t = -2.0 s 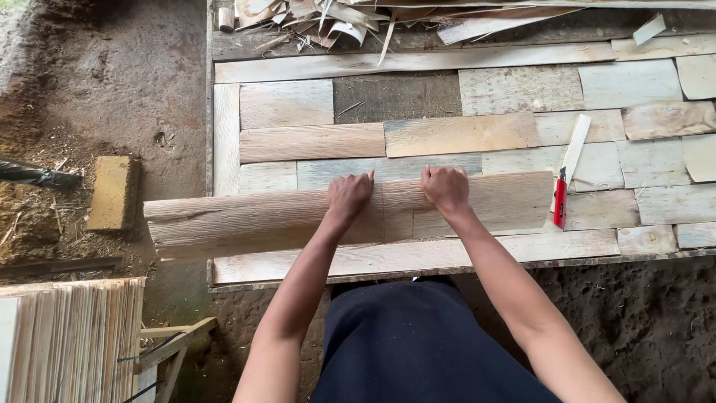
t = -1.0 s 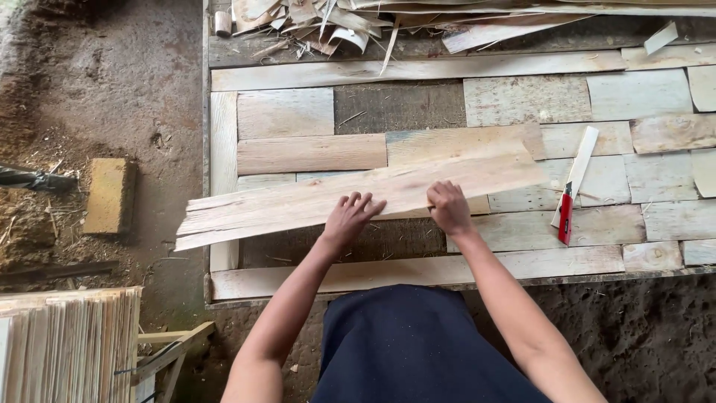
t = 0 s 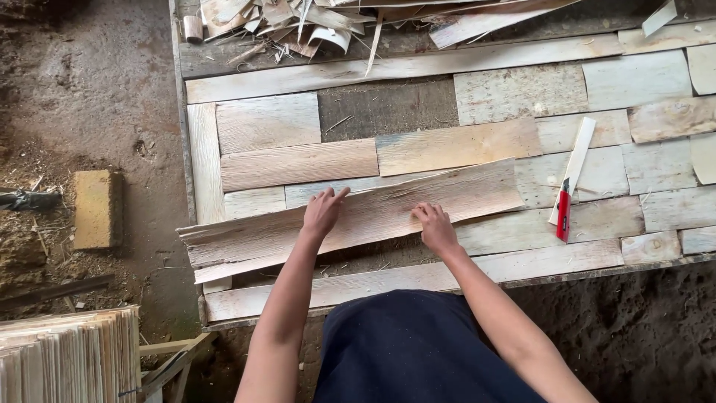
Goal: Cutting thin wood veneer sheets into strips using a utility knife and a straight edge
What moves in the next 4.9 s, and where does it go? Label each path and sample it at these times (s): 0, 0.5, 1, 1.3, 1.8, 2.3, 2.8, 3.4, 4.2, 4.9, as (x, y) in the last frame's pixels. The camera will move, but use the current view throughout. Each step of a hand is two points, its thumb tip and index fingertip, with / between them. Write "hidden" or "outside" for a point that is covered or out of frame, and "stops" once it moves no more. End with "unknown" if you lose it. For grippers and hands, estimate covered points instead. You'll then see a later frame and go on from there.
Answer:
long pinkish veneer sheet with split end: (352, 219) (338, 226) (332, 225) (333, 220) stops
red utility knife: (563, 212) (563, 212) (563, 204) (561, 206) (418, 199) (377, 202) (371, 201) (375, 222) (384, 250) (525, 228)
left hand: (340, 204)/(348, 190) (345, 201)/(342, 189) (343, 198)/(342, 199) (339, 192)/(341, 192) (340, 197)/(341, 197) (342, 197)/(340, 199) (344, 200)/(339, 201) (343, 199)/(336, 200) (342, 199)/(336, 198) (337, 195)/(332, 195)
right hand: (430, 230)/(414, 217) (424, 240)/(410, 217) (548, 217)/(569, 208) (550, 224)/(567, 219) (412, 213)/(417, 218) (375, 218)/(382, 216) (374, 218)/(379, 217) (380, 239)/(386, 236) (384, 266)/(392, 265) (510, 236)/(516, 236)

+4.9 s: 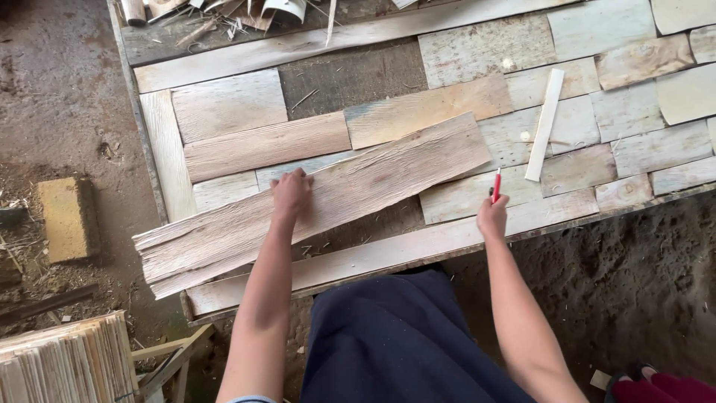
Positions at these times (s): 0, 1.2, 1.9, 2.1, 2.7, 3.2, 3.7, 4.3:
long pinkish veneer sheet with split end: (313, 204) (386, 210) (281, 239) (287, 240) (307, 225) stops
short pinkish veneer piece: hidden hidden (542, 144) (533, 151) (521, 158) (522, 158) (528, 153) (450, 169)
red utility knife: (496, 189) (518, 189) stops
left hand: (311, 178)/(307, 179) (383, 183)/(369, 193) (383, 181)/(366, 190) (385, 193)/(365, 199) (395, 134)/(400, 128) (432, 139)/(432, 145) (381, 162)/(366, 151) (377, 186)/(368, 177)
right hand: (486, 200)/(491, 199) (434, 148)/(447, 151) (484, 106)/(490, 127) (473, 119)/(482, 135) (464, 127)/(475, 143) (470, 126)/(478, 142) (474, 114)/(485, 130) (510, 112)/(521, 95)

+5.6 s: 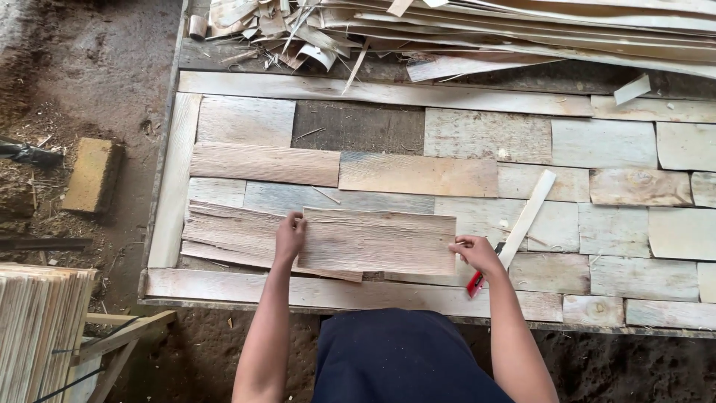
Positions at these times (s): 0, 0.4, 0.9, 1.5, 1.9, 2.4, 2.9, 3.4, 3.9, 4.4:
short pinkish veneer piece: (377, 242) (367, 206) (309, 202) (312, 215) (311, 211) (311, 212) (322, 207) (337, 205) (357, 167) (359, 130)
thin wood splinter: (309, 133) (309, 133) (309, 133) (308, 134) (331, 123) (395, 138) (397, 137) hidden hidden hidden
left hand: (305, 222)/(305, 217) (276, 192)/(280, 191) (230, 196)/(231, 187) (237, 206)/(239, 198) (241, 199)/(241, 192) (237, 197)/(237, 189) (245, 194)/(245, 186) (260, 193)/(258, 183) (288, 157)/(282, 151) (303, 135)/(289, 118)
right hand: (452, 247)/(455, 242) (445, 212)/(453, 201) (379, 149)/(381, 146) (319, 134)/(320, 131) (337, 133)/(338, 131) (401, 149)/(402, 143) (403, 148)/(403, 146) (463, 190)/(476, 185) (420, 164)/(429, 152) (416, 126)/(423, 113)

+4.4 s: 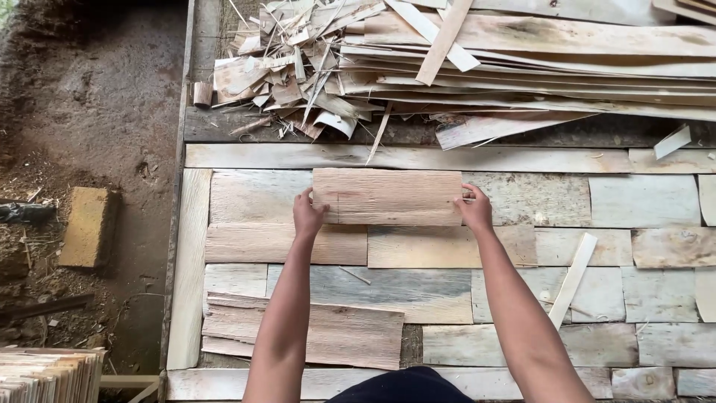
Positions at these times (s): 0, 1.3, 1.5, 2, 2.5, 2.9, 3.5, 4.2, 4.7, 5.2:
narrow pale straight-edge strip: (572, 282) (572, 282) (572, 282) (572, 282) (572, 282) (572, 282) (572, 282) (572, 282) (572, 276) (557, 272)
left hand: (328, 207)/(312, 188) (328, 208)/(316, 191) (328, 208)/(317, 193) (327, 207)/(317, 194) (328, 209)/(318, 195) (341, 227)/(336, 218) (360, 280)/(362, 280) (385, 299)/(385, 299) (404, 329)/(406, 328) (411, 341)/(412, 339)
right hand: (454, 201)/(461, 185) (452, 205)/(457, 193) (451, 205)/(458, 194) (451, 206)/(458, 198) (453, 205)/(460, 197) (457, 215)/(463, 208) (525, 314)/(526, 311) (546, 301)/(543, 301) (544, 300)/(547, 301) (547, 271)/(545, 265)

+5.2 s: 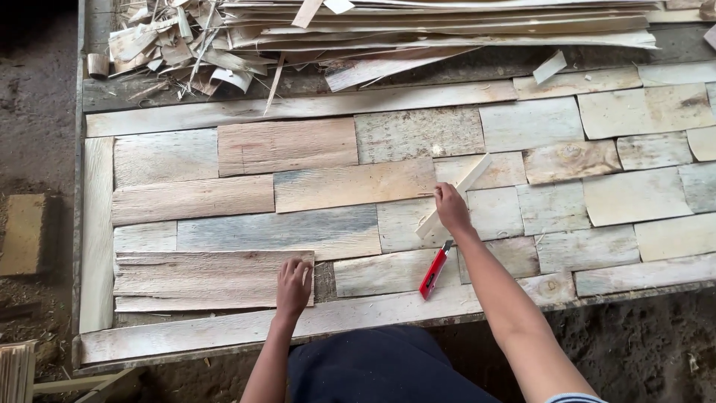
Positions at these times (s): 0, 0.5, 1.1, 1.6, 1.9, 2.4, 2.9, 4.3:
narrow pale straight-edge strip: (453, 197) (485, 214) stops
thin wood splinter: hidden hidden (327, 251) (327, 249) (326, 250) (314, 265) (313, 265) hidden
left hand: (311, 270)/(311, 268) (319, 263)/(320, 260) (323, 255)/(324, 253) (322, 254)/(323, 252) (324, 256)/(324, 254) (314, 274)/(313, 272) (317, 275)/(314, 272) (316, 300)/(318, 296)
right hand: (436, 193)/(435, 188) (462, 196)/(462, 192) (433, 191)/(431, 186) (423, 200)/(421, 198) (422, 224)/(420, 221) (419, 227)/(421, 223) (381, 233)/(382, 230) (434, 203)/(436, 198)

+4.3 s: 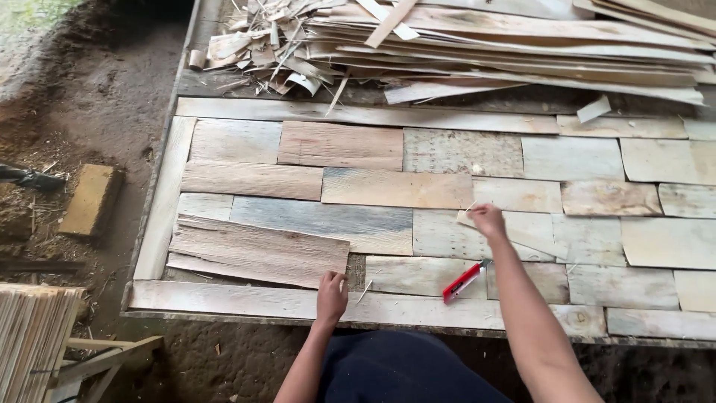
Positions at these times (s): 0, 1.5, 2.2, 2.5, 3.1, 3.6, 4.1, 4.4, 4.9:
long pinkish veneer sheet with split end: (258, 252) (258, 252) (258, 252) (258, 252) (255, 251) (256, 252) (246, 238) (239, 244) (257, 235)
red utility knife: (464, 281) (464, 281) (468, 280) (437, 281) (358, 284) (354, 287) (356, 276) (357, 274) (370, 280)
left hand: (345, 284)/(347, 281) (345, 260)/(346, 249) (334, 280)/(337, 276) (308, 278)/(310, 273) (193, 268)/(187, 258) (188, 250)/(176, 239) (167, 235)/(148, 221) (152, 235)/(136, 224) (87, 247)/(125, 235)
right hand: (468, 213)/(471, 209) (501, 209)/(505, 212) (456, 276)/(468, 283) (433, 268)/(432, 274) (338, 285)/(344, 288) (334, 286)/(339, 283) (335, 267)/(341, 265) (340, 259)/(345, 259) (370, 258)/(356, 266)

